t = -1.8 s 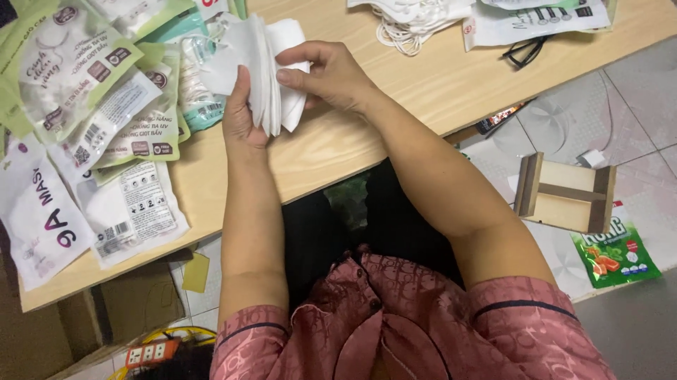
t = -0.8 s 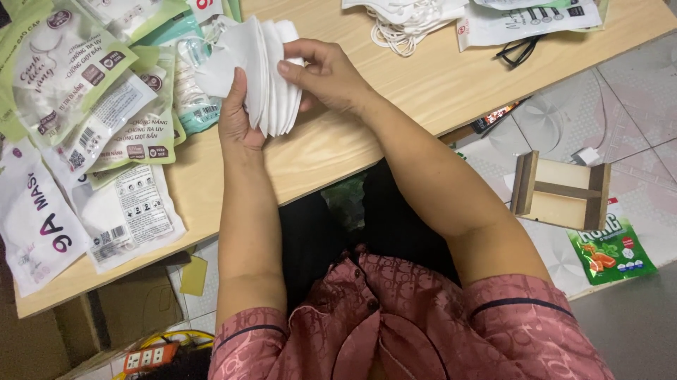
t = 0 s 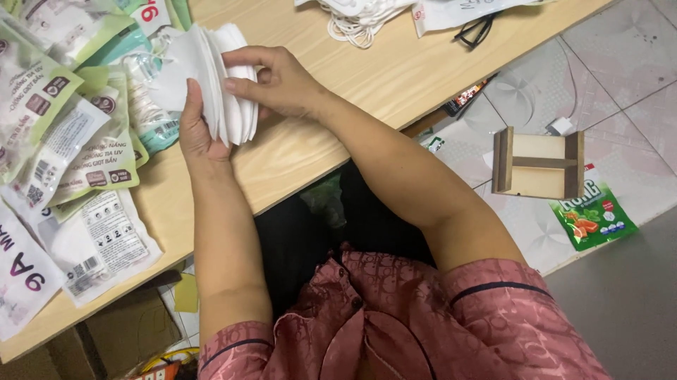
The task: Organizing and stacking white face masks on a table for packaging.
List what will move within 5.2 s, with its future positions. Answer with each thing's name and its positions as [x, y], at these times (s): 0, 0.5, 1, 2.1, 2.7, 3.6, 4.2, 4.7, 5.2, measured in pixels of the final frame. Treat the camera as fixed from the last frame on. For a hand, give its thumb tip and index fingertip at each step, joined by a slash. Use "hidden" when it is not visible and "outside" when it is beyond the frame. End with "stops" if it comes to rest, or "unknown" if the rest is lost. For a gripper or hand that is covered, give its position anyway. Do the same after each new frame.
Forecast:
left hand: [192, 80]/[219, 61] [197, 79]/[221, 62] [194, 83]/[219, 63] [193, 83]/[206, 65] [197, 83]/[199, 63] [196, 83]/[200, 64] [205, 82]/[195, 61] [221, 82]/[201, 66] [212, 79]/[192, 62]
right hand: [225, 83]/[218, 58] [226, 81]/[217, 58] [233, 86]/[223, 58] [234, 97]/[211, 32] [243, 78]/[228, 12] [235, 78]/[220, 33] [239, 70]/[246, 9] unknown

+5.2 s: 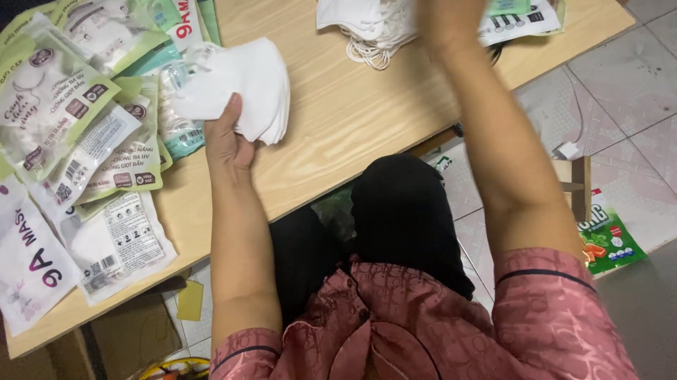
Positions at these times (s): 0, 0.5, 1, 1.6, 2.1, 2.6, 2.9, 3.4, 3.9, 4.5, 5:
stack of white face masks: [241, 89] [204, 82] [390, 52] [389, 64] [349, 108] [324, 154] [326, 163] [306, 98] [326, 94] [327, 91] hidden
white 9A MASK pouch with red lettering: [472, 14] [472, 14] [472, 14] [291, 97] [268, 109] [289, 82] [271, 80] [269, 77] [268, 75] [276, 77] [293, 88]
left hand: [238, 93]/[220, 76] [209, 93]/[182, 74] [357, 111]/[329, 81] [335, 121]/[333, 110] [320, 109]/[307, 107] [284, 107]/[283, 96] [227, 91]/[231, 77] [260, 85]/[253, 95] [289, 91]/[281, 70] [296, 77]/[294, 62] [342, 96]/[343, 80]
right hand: [373, 21]/[376, 10] [267, 74]/[256, 57] [408, 57]/[423, 35] [413, 81]/[418, 58] [371, 103]/[374, 81] [334, 137]/[294, 100] [332, 138]/[300, 119] [339, 95]/[334, 55] [341, 80]/[338, 49] [334, 84]/[344, 51] [326, 109]/[332, 92]

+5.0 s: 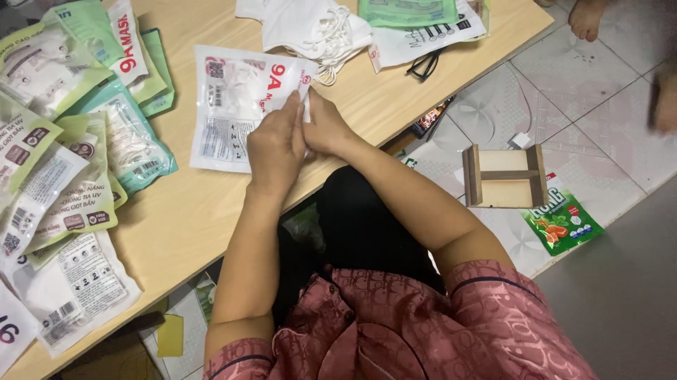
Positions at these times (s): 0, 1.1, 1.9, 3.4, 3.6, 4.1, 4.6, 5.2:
white 9A MASK pouch with red lettering: [249, 108] [276, 111] [30, 121] [123, 133] stops
white folded face mask: hidden hidden hidden [289, 24] [288, 23] [249, 53] [240, 107] [250, 108]
white folded face mask: hidden hidden hidden hidden hidden hidden [283, 26] [249, 40]
left hand: [298, 111]/[297, 96] [261, 156]/[267, 122] outside [220, 107]/[228, 89] [224, 97]/[226, 87] [206, 80]/[223, 96] [183, 81]/[217, 88] [204, 85]/[223, 89]
right hand: [283, 124]/[289, 108] [305, 107]/[301, 107] [289, 128]/[291, 128] [316, 53]/[309, 48] [316, 51]/[309, 42] [261, 74]/[270, 73] [292, 46]/[291, 31] [272, 52]/[271, 53]

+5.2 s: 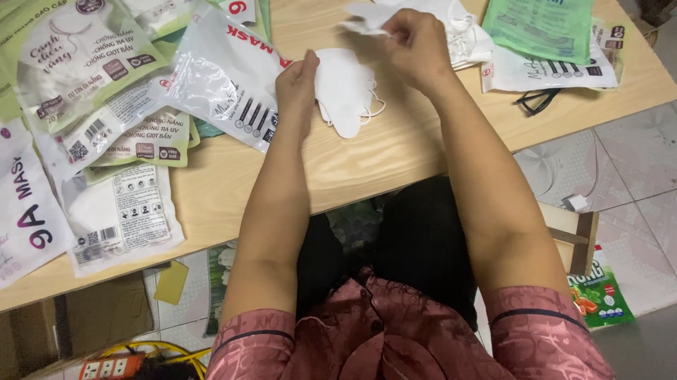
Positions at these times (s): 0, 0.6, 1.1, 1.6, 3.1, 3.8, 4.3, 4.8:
white folded face mask: [368, 21] [349, 75] [352, 72] [355, 56] [348, 88] hidden hidden hidden
white folded face mask: hidden hidden hidden hidden [382, 25] [350, 71] [345, 67] [354, 70]
left hand: [311, 53]/[321, 61] [328, 64]/[329, 64] [321, 60]/[327, 62] [312, 61]/[309, 62] [308, 47]/[326, 59] [318, 73]/[324, 59] [308, 50]/[321, 54] [324, 74]/[324, 47]
right hand: [386, 40]/[384, 40] [370, 57]/[381, 26] [385, 47]/[387, 36] [396, 31]/[403, 35] [399, 24]/[400, 40] [384, 98]/[374, 50] [383, 55]/[371, 45] [422, 44]/[430, 35]

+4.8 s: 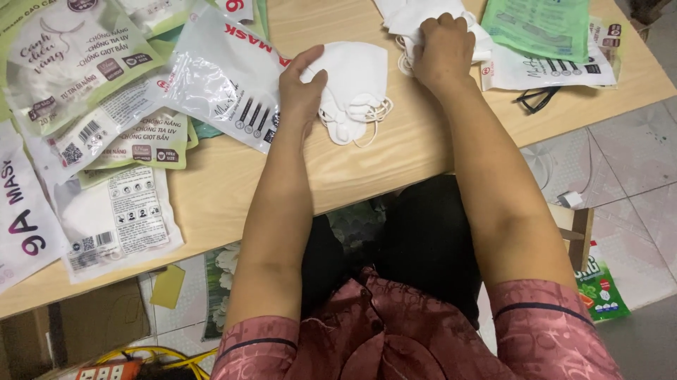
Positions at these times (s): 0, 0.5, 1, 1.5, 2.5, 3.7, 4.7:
white folded face mask: hidden [410, 19] [396, 15] [384, 30] [363, 57] [342, 69] hidden
white folded face mask: hidden hidden hidden hidden hidden [392, 31] [345, 69]
left hand: [321, 75]/[320, 48] [320, 72]/[325, 60] [320, 63]/[322, 60] [317, 54]/[324, 61] [318, 74]/[317, 59] [322, 76]/[316, 53] [316, 72]/[313, 54]
right hand: [419, 45]/[427, 35] [416, 45]/[420, 34] [400, 32]/[404, 34] [398, 37]/[394, 37] outside/[422, 9] [395, 40]/[402, 13] [390, 50]/[383, 41]

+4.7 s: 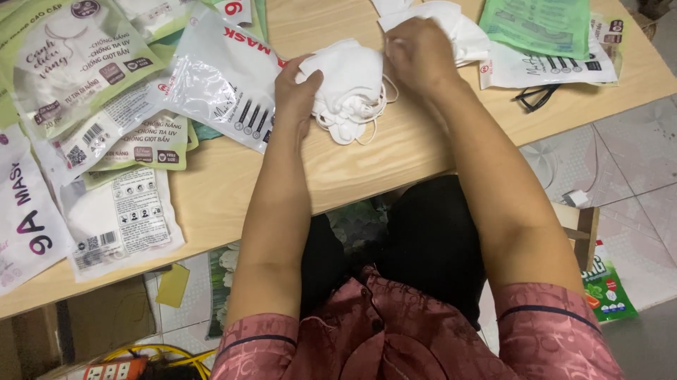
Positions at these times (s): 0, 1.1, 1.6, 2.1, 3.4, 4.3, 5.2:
white folded face mask: hidden hidden hidden [419, 15] [344, 68] [379, 76] hidden
white folded face mask: hidden hidden hidden hidden [456, 28] [338, 60] hidden
white folded face mask: hidden hidden hidden hidden hidden [423, 34] [358, 70]
left hand: [318, 76]/[315, 58] [325, 77]/[313, 46] [335, 77]/[339, 67] [337, 80]/[341, 69] [322, 60]/[325, 73] [308, 65]/[301, 41] [328, 68]/[315, 47]
right hand: [392, 52]/[385, 43] [396, 45]/[396, 42] [433, 52]/[427, 37] [417, 37]/[430, 17] [350, 84]/[348, 85] [440, 17]/[438, 26] [388, 22]/[393, 27]

